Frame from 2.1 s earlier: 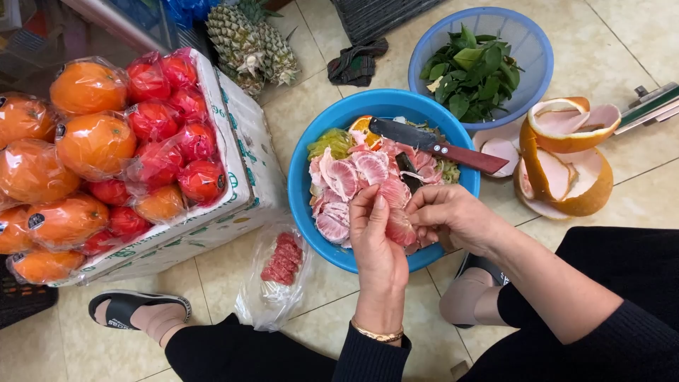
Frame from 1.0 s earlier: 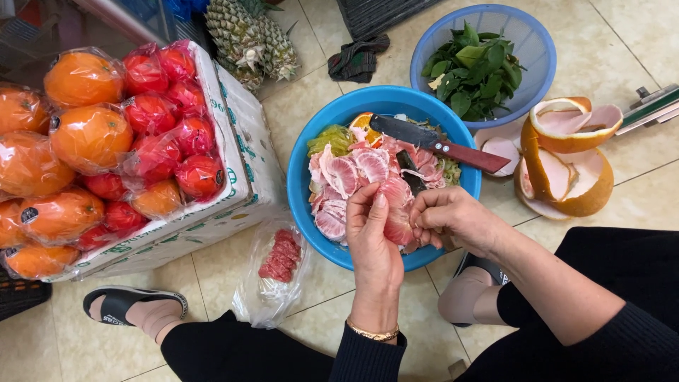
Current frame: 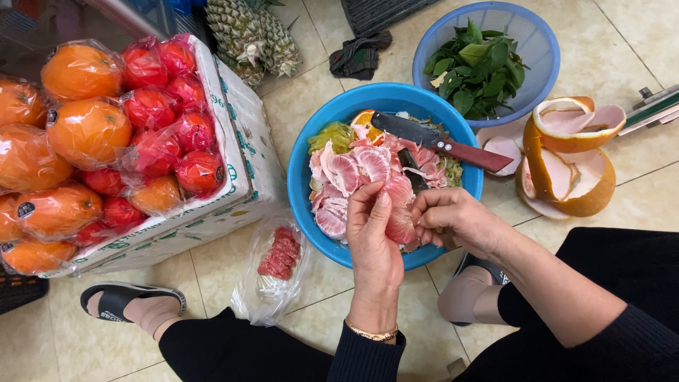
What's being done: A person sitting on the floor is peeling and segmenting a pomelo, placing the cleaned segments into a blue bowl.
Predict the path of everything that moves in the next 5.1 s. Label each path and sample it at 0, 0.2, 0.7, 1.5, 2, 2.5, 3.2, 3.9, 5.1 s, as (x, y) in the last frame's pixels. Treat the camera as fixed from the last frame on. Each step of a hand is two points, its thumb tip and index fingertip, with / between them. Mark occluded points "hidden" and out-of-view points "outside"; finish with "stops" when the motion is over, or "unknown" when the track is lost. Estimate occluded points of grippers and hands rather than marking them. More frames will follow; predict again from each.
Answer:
peeled red pomelo segment: (399, 221) (398, 220) (391, 213) (378, 211) (381, 214) (379, 213) (370, 231) (357, 239) (368, 235)
knife with brown wooden handle: (412, 172) (412, 172) (412, 172) (412, 172) (412, 172) (427, 196) (439, 202) (399, 287) (381, 288)
left hand: (389, 193)/(382, 181) (388, 193)/(382, 180) (379, 193)/(377, 181) (359, 194)/(360, 185) (357, 193)/(358, 184) (325, 205)/(362, 186) (341, 203)/(347, 187) (326, 213)/(341, 198) (341, 218)/(347, 211)
right hand: (422, 222)/(415, 224) (416, 229)/(411, 228) (413, 226)/(409, 225) (410, 221)/(405, 217) (419, 188)/(420, 207) (418, 195)/(421, 194) (444, 208)/(432, 188) (427, 303)/(413, 234) (405, 296)/(386, 243)

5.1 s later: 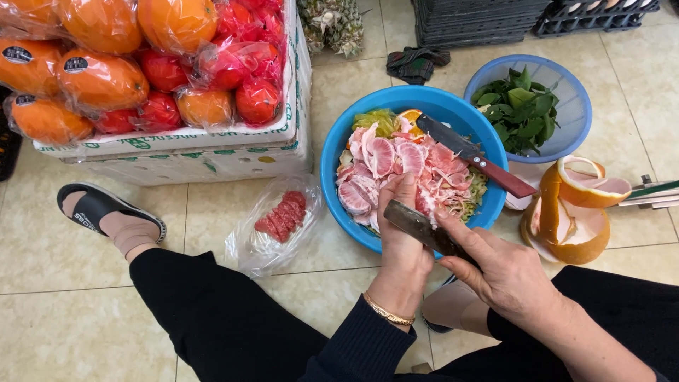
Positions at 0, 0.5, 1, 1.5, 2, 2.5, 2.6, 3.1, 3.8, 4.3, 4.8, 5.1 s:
peeled red pomelo segment: (423, 204) (431, 219) (418, 213) (417, 198) (433, 206) (436, 219) (437, 214) (417, 210) (427, 215) (429, 213) (430, 218) (434, 220)
knife with brown wooden handle: (446, 242) (481, 238) (467, 226) (459, 240) (455, 232) (481, 234) (491, 226) (465, 234) (453, 230) (453, 227) (478, 229) (492, 219)
left hand: (406, 181)/(408, 178) (426, 177)/(428, 167) (408, 170)/(414, 164) (400, 171)/(407, 164) (420, 178)/(425, 174) (437, 184)/(439, 170) (440, 183)/(440, 170) (402, 171)/(418, 162) (414, 180)/(425, 173) (413, 178)/(427, 172) (427, 185)/(437, 178) (435, 192)/(444, 177)
right hand: (446, 265)/(443, 213) (490, 231)/(458, 212) (469, 252)/(464, 181) (456, 262)/(457, 202) (450, 258)/(446, 206) (483, 238)/(460, 215) (496, 228)/(473, 202) (467, 261)/(462, 188) (447, 256)/(447, 200) (447, 251)/(445, 195) (480, 229)/(455, 208) (511, 219)/(475, 210)

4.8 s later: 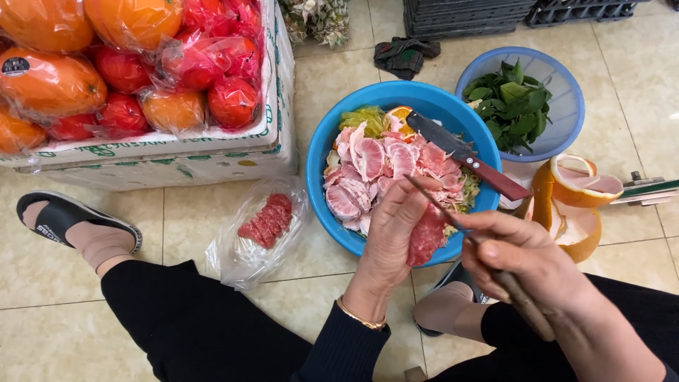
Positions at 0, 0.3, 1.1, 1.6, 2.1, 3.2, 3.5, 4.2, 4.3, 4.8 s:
peeled red pomelo segment: (426, 233) (430, 234) (407, 233) (423, 230) (436, 237) (434, 247) (416, 249) (251, 242) stops
knife with brown wooden handle: (480, 246) (497, 239) (465, 251) (459, 254) (456, 247) (457, 252) (516, 221) (476, 210) (477, 210) (471, 219)
left hand: (423, 198)/(433, 188) (432, 204)/(441, 187) (396, 206)/(418, 186) (409, 212)/(430, 191) (423, 215)/(446, 200) (429, 222)/(452, 195) (411, 229)/(447, 185) (252, 237)/(245, 226) (255, 239)/(248, 234) (259, 243)/(252, 238)
right hand: (481, 244)/(453, 219) (516, 237)/(475, 224) (467, 271)/(450, 204) (462, 277)/(449, 213) (462, 272)/(449, 231) (465, 279)/(446, 233) (532, 234)/(515, 198) (469, 200)/(454, 188) (472, 202)/(455, 188) (463, 204)/(451, 193)

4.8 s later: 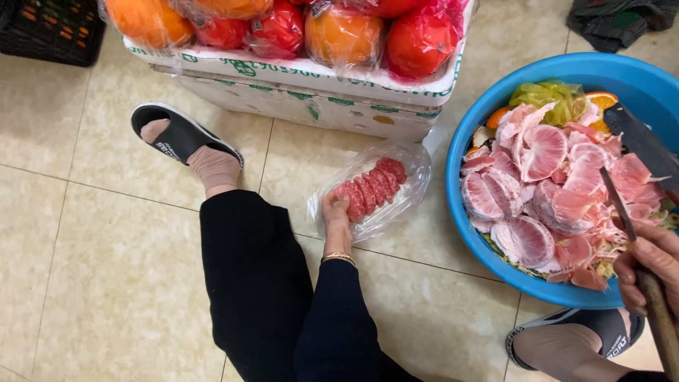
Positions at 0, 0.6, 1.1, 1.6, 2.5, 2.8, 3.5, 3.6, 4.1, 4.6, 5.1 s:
peeled red pomelo segment: (342, 201) (350, 200) (358, 200) stops
knife with brown wooden handle: (639, 260) outside outside outside outside outside outside outside outside outside outside
pomelo segment with pale membrane: (543, 152) (543, 152) (543, 152) (546, 146) (541, 152) (541, 152) (592, 156) (591, 163) (626, 195) (493, 176) (497, 131)
pomelo segment with pale membrane: (494, 193) (494, 193) hidden hidden (551, 195) (502, 173) hidden hidden hidden hidden hidden
left hand: (346, 198)/(340, 191) (368, 178)/(357, 159) (509, 169)/(514, 150) (533, 158)/(521, 122) (544, 164)/(544, 159) (507, 160)/(497, 139) (577, 175)/(570, 132) (572, 176)/(561, 132) (614, 190)/(605, 146) (493, 181)/(485, 154) (501, 174)/(500, 141)
right hand: (638, 239)/(617, 218) outside/(673, 223) outside outside outside outside outside outside outside outside outside

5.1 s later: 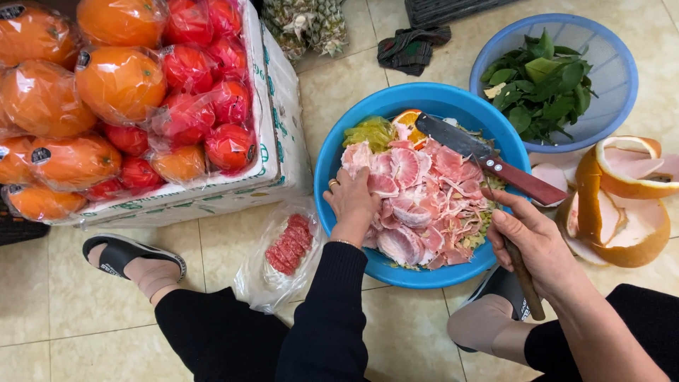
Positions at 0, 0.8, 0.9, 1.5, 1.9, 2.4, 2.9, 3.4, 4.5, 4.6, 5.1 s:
knife with brown wooden handle: (507, 237) (495, 234) (495, 233) (493, 237) (498, 238) (503, 238) (475, 262) (467, 254) (492, 224) (493, 224) (511, 219)
large pink pomelo chunk: (413, 208) (413, 208) (413, 208) (413, 208) (418, 205) (433, 204) (418, 191) (412, 198) (450, 214) (452, 213) (470, 204)
pomelo segment with pale membrane: (358, 164) (335, 173) stops
left hand: (374, 196)/(364, 170) (339, 171)/(330, 151) (331, 178)/(329, 162) (399, 203)/(387, 191) (413, 209)/(396, 201) (426, 212)/(412, 198) (410, 201)/(384, 188) (400, 210)/(370, 195) (424, 222)/(411, 195) (431, 222)/(412, 193) (414, 213)/(409, 216)
right hand: (500, 214)/(484, 194) (489, 211)/(475, 195) (489, 210)/(476, 195) (483, 213)/(470, 196) (487, 215)/(474, 196) (494, 211)/(485, 193) (462, 234)/(453, 208) (457, 229)/(450, 199) (483, 210)/(489, 171) (473, 217)/(489, 174) (490, 213)/(521, 164)

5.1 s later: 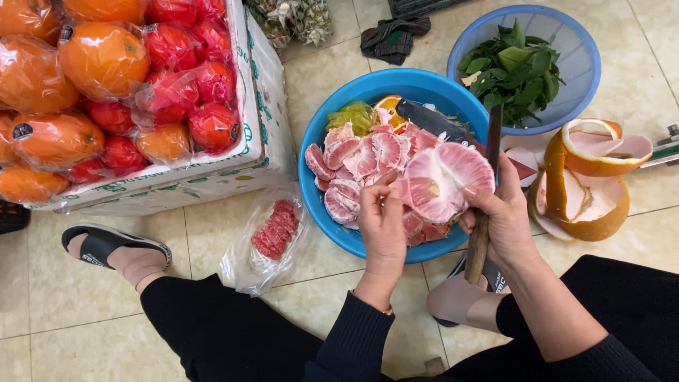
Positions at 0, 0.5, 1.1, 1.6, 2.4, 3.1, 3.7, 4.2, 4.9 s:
knife with brown wooden handle: (486, 194) (493, 193) (498, 188) (498, 188) (488, 206) (492, 185) (443, 239) (427, 272) (425, 270)
pomelo segment with pale membrane: (391, 227) (391, 227) (391, 227) (391, 227) (391, 227) (387, 216) (369, 212) (358, 214) (360, 212)
left hand: (395, 190)/(390, 193) (386, 194)/(385, 198) (413, 193)/(414, 192) (415, 194)/(408, 197) (373, 223)/(378, 206) (384, 227)/(376, 210) (352, 199)/(360, 189) (338, 199)/(351, 193) (342, 197)/(355, 196)
right hand: (466, 188)/(495, 143) (476, 189)/(499, 145) (474, 191)/(515, 136) (470, 194)/(513, 136) (469, 182)/(515, 153) (483, 171)/(511, 136) (442, 264)/(427, 202) (428, 295)/(425, 238) (427, 291)/(422, 235)

